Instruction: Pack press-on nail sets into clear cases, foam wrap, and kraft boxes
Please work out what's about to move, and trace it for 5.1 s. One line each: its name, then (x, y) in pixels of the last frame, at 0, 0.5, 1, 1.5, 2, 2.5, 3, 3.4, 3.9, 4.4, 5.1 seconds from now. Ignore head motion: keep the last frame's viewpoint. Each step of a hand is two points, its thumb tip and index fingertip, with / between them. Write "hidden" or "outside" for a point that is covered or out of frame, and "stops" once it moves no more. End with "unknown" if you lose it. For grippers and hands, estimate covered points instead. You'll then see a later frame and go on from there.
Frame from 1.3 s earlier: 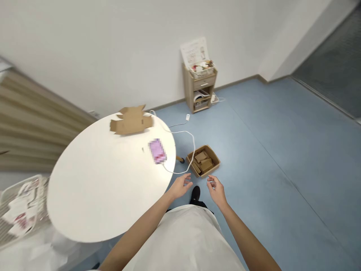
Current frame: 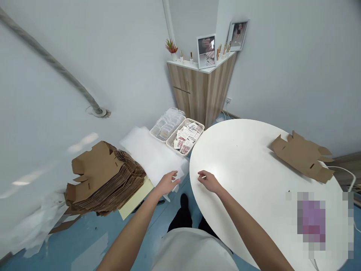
card of pink press-on nails: hidden (185, 147) (184, 148) (188, 147) (221, 176) (252, 210) (254, 214) (232, 194) (203, 166) (203, 164) (203, 153)
left hand: (180, 179)/(179, 172) (181, 148)/(182, 142) (182, 148)/(182, 144) (184, 144)/(186, 146) (214, 173)/(215, 174) (246, 205)/(247, 200) (245, 218)/(254, 202) (224, 197)/(227, 185) (195, 168)/(200, 162) (196, 168)/(198, 161) (196, 158)/(198, 152)
right hand: (200, 178)/(198, 174) (187, 147)/(186, 146) (186, 148)/(185, 147) (189, 141)/(189, 140) (230, 183)/(230, 179) (266, 224)/(263, 215) (266, 228)/(268, 214) (238, 206)/(243, 191) (205, 172)/(208, 163) (204, 173)/(211, 165) (200, 161)/(207, 155)

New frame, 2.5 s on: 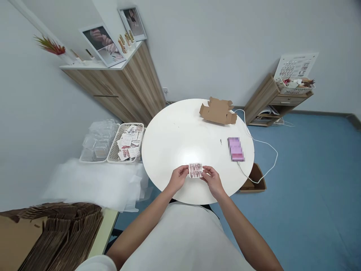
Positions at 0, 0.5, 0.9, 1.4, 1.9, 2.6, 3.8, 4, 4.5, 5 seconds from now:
card of pink press-on nails: (196, 170) (198, 172) (182, 168) (157, 161) (156, 159) (151, 150) stops
left hand: (189, 170)/(191, 166) (192, 179)/(194, 164) (176, 174)/(176, 163) (150, 167)/(153, 159) (150, 167)/(151, 159) (147, 158)/(148, 151) (116, 172)/(115, 166) (95, 163)/(89, 159) (85, 150)/(82, 146) (84, 149)/(83, 144)
right hand: (203, 173)/(203, 168) (205, 176)/(205, 166) (187, 174)/(188, 161) (160, 165)/(160, 155) (158, 166)/(163, 156) (150, 158)/(155, 149) (131, 160)/(133, 159) (113, 159)/(115, 156) (92, 147)/(95, 139) (87, 147)/(89, 140)

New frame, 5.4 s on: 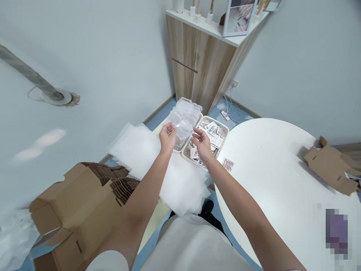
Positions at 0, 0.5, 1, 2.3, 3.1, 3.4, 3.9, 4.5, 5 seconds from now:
clear hinged plastic case: (183, 132) (244, 193) (300, 246) (332, 263) outside (332, 265) (322, 270) (311, 257) (288, 236)
left hand: (175, 129)/(172, 123) (243, 202)/(236, 187) (298, 258)/(284, 236) outside/(339, 253) outside/(333, 254) outside/(324, 247) outside/(313, 260) outside/(302, 261) (288, 253)/(281, 237)
right hand: (193, 139)/(195, 130) (265, 207)/(267, 192) outside/(314, 261) outside outside outside outside outside/(329, 251) (309, 269)/(300, 247)

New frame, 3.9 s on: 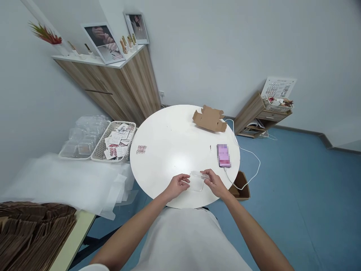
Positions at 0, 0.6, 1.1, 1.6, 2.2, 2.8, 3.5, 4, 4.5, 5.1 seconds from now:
card of pink press-on nails: (142, 149) (142, 149) (142, 149) (142, 149) (142, 149) (142, 149) (142, 149) (143, 151) (147, 154) (186, 172)
clear hinged plastic case: (196, 181) (194, 178) (189, 176) (187, 175) (188, 170) (189, 167) stops
left hand: (190, 186)/(190, 178) (187, 191)/(187, 184) (184, 186)/(183, 179) (180, 186)/(182, 178) (182, 186)/(183, 176) (183, 182)/(183, 171) (137, 157)/(136, 147) (140, 156)/(140, 146) (144, 160)/(145, 148) (181, 179)/(184, 166)
right hand: (204, 180)/(202, 174) (205, 172)/(202, 168) (194, 187)/(196, 178) (190, 185)/(193, 178) (192, 182)/(194, 176) (193, 177)/(193, 171) (152, 161)/(154, 152) (146, 156)/(150, 147) (150, 160)/(154, 148) (190, 181)/(191, 169)

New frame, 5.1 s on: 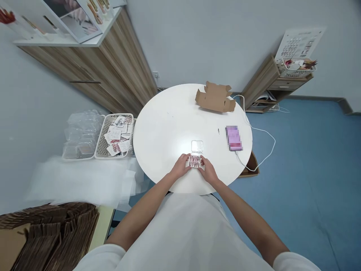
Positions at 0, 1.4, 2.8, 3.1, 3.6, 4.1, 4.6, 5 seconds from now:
card of pink press-on nails: (195, 161) (197, 159) (203, 171) (203, 172) (203, 169) (204, 169) (198, 165) (180, 163)
clear hinged plastic case: (196, 151) (197, 154) (203, 164) (203, 169) (203, 169) (204, 168) (198, 165) (180, 163)
left hand: (191, 168)/(192, 155) (194, 166)/(191, 154) (196, 170)/(195, 166) (195, 168)/(196, 167) (198, 171)/(195, 166) (200, 173)/(200, 177) (192, 170)/(190, 164) (176, 170)/(173, 162)
right hand: (200, 169)/(200, 156) (203, 165)/(204, 155) (210, 161)/(208, 157) (211, 165)/(209, 161) (213, 169)/(210, 164) (212, 173)/(214, 172) (204, 169)/(206, 166) (185, 168)/(187, 162)

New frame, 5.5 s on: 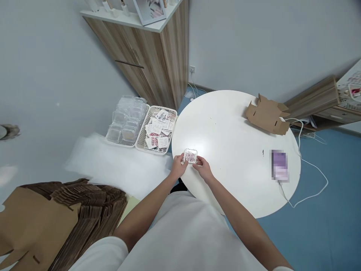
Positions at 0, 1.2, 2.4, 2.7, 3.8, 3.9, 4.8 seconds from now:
card of pink press-on nails: (191, 157) (186, 150) stops
clear hinged plastic case: (191, 156) (186, 149) stops
white foam wrap sheet: hidden hidden (119, 168) (119, 168) (111, 169) (117, 168) (231, 167)
left hand: (188, 162)/(185, 154) (182, 156)/(180, 148) (172, 177)/(170, 169) (152, 193)/(149, 187) (143, 183)/(135, 178) (146, 181)/(137, 177) (215, 181)/(212, 169)
right hand: (194, 165)/(197, 157) (188, 156)/(192, 150) (182, 174)/(179, 165) (159, 179)/(154, 171) (146, 164)/(143, 162) (156, 162)/(153, 161) (244, 186)/(244, 177)

